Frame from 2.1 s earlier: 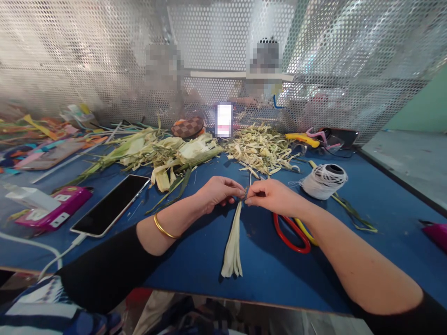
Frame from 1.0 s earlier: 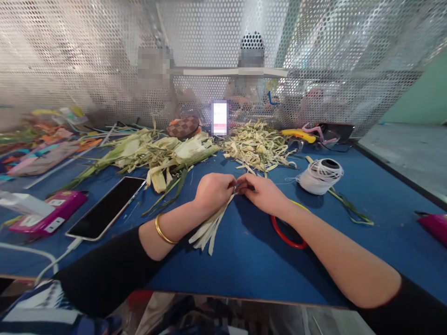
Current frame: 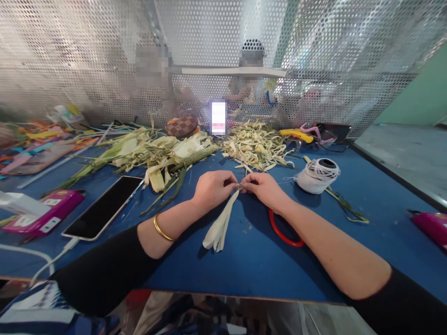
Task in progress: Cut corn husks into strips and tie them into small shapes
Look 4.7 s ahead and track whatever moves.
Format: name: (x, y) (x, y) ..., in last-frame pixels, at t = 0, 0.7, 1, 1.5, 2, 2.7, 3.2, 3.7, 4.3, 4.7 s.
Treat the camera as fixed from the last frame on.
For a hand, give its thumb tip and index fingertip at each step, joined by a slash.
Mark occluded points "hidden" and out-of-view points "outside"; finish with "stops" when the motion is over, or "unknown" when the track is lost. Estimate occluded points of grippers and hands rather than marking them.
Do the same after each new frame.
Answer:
tied bundle of pale corn husk strips: (224, 218) (213, 214) (221, 213) (225, 221) (224, 221) (224, 226) (224, 226) (220, 229) stops
left hand: (235, 185)/(236, 187) (224, 181)/(225, 185) (230, 173)/(232, 178) (234, 177)/(232, 182) (238, 184)/(235, 190) (239, 192)/(243, 197) (246, 194)/(241, 199) (242, 186)/(237, 191) stops
right hand: (241, 185)/(241, 188) (237, 185)/(239, 189) (238, 182)/(239, 186) (239, 186)/(241, 188) (239, 184)/(241, 187) (240, 182)/(243, 186) (239, 183)/(239, 187) (239, 190)/(243, 191) (235, 195)/(239, 199) (239, 193)/(242, 195)

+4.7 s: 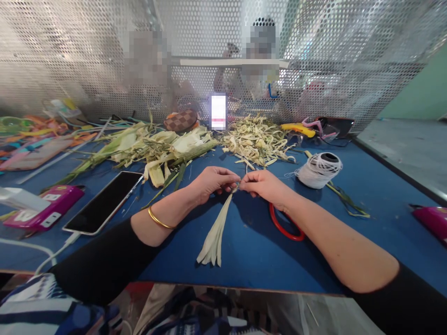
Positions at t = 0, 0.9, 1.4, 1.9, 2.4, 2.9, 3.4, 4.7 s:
tied bundle of pale corn husk strips: (220, 222) (220, 221) (221, 220) (209, 210) (234, 223) (226, 215) (225, 217) (214, 203)
left hand: (242, 179)/(238, 183) (239, 185)/(239, 185) (231, 182)/(236, 183) unknown
right hand: (239, 188)/(242, 190) (242, 187)/(233, 172) (240, 190)/(235, 180) (245, 184)/(235, 178) (239, 185)/(235, 184) (240, 181)/(241, 183) (241, 182)/(237, 180) (242, 170)/(245, 177)

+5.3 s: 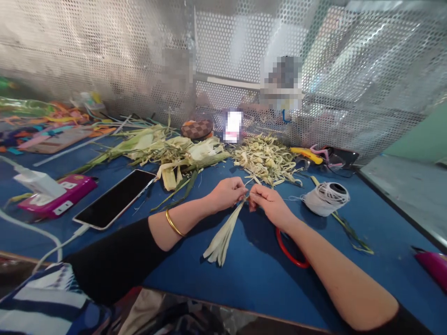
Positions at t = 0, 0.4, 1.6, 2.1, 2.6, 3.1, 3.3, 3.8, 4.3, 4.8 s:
tied bundle of pale corn husk strips: (230, 226) (230, 225) (229, 211) (220, 216) (215, 206) (212, 197) (209, 195) (208, 192) (208, 195) (211, 180)
scissors with red and yellow handles: (284, 239) (284, 239) (284, 239) (284, 239) (284, 239) (282, 218) (282, 221) (276, 195) (260, 194) (252, 209)
left hand: (248, 190)/(244, 194) (249, 187)/(245, 192) (247, 190)/(248, 193) (250, 188)/(242, 192) (247, 176)/(233, 182) (240, 170)/(233, 175) (239, 167)/(231, 173) (232, 162)/(227, 168) (232, 164)/(227, 171) (228, 163)/(225, 170)
right hand: (248, 194)/(253, 205) (246, 195)/(248, 198) (254, 188)/(253, 193) (248, 192)/(247, 198) (262, 197)/(260, 192) (304, 244)/(290, 214) (301, 247)/(290, 212) (266, 214)/(259, 195) (269, 197)/(248, 190) (267, 194)/(233, 213)

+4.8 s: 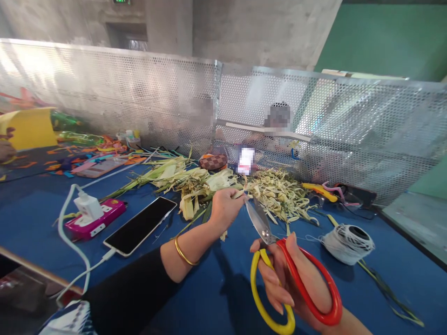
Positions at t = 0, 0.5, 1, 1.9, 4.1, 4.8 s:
tied bundle of pale corn husk strips: (229, 212) (234, 205) (240, 205) (233, 226) (273, 244) (276, 202)
scissors with red and yellow handles: (274, 248) (275, 246) (278, 244) (278, 240) (281, 258) (281, 258)
left hand: (246, 197)/(243, 203) (246, 200)/(249, 203) (247, 204)/(247, 211) (254, 202)/(246, 204) (258, 215)/(266, 225) (277, 235)/(281, 241)
right hand: (287, 232)/(254, 250) (287, 231)/(257, 250) (288, 228)/(259, 248) (271, 245)/(275, 234) (277, 228)/(268, 225) (283, 214)/(279, 214)

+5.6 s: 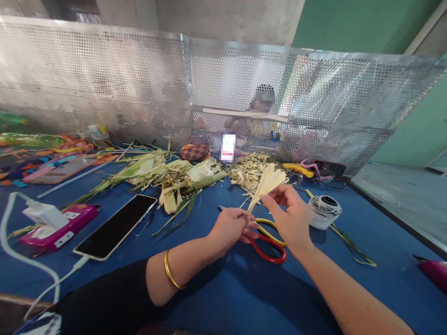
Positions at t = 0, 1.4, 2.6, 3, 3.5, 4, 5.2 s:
tied bundle of pale corn husk strips: (261, 191) (263, 194) (238, 207) (240, 203) (244, 205) (258, 223) (231, 208)
left hand: (250, 220)/(255, 221) (250, 204)/(257, 218) (241, 197)/(246, 206) (245, 198)/(249, 207) (247, 204)/(250, 210) (267, 228)/(264, 236) (233, 205)/(238, 212)
right hand: (262, 194)/(268, 196) (279, 186)/(275, 190) (235, 249)/(231, 248) (257, 206)/(257, 212) (256, 215)/(259, 223) (259, 200)/(260, 206) (263, 207)/(261, 214)

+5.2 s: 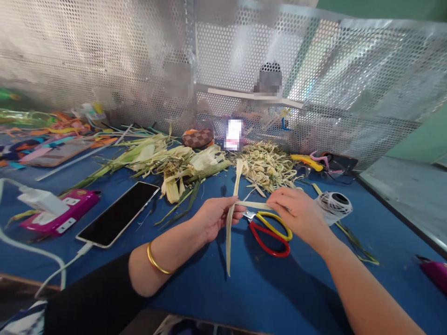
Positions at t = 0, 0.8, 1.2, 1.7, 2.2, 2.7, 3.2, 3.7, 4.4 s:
tied bundle of pale corn husk strips: (235, 201) (245, 207) (246, 211) (245, 214) (239, 208) (240, 206) (240, 210) (241, 207) (248, 217)
left hand: (238, 198)/(243, 206) (246, 211)/(255, 216) (248, 217)/(256, 216) (250, 215)/(254, 218) (243, 206)/(247, 209) (241, 204)/(248, 207) (242, 207)/(249, 209) (244, 204)/(250, 206) (255, 219)/(259, 222)
right hand: (270, 202)/(267, 209) (277, 199)/(272, 199) (278, 195)/(273, 195) (273, 196)/(270, 194) (252, 228)/(258, 242) (257, 211)/(257, 218) (248, 234)/(245, 238) (252, 214)/(256, 223) (252, 208)/(255, 217)

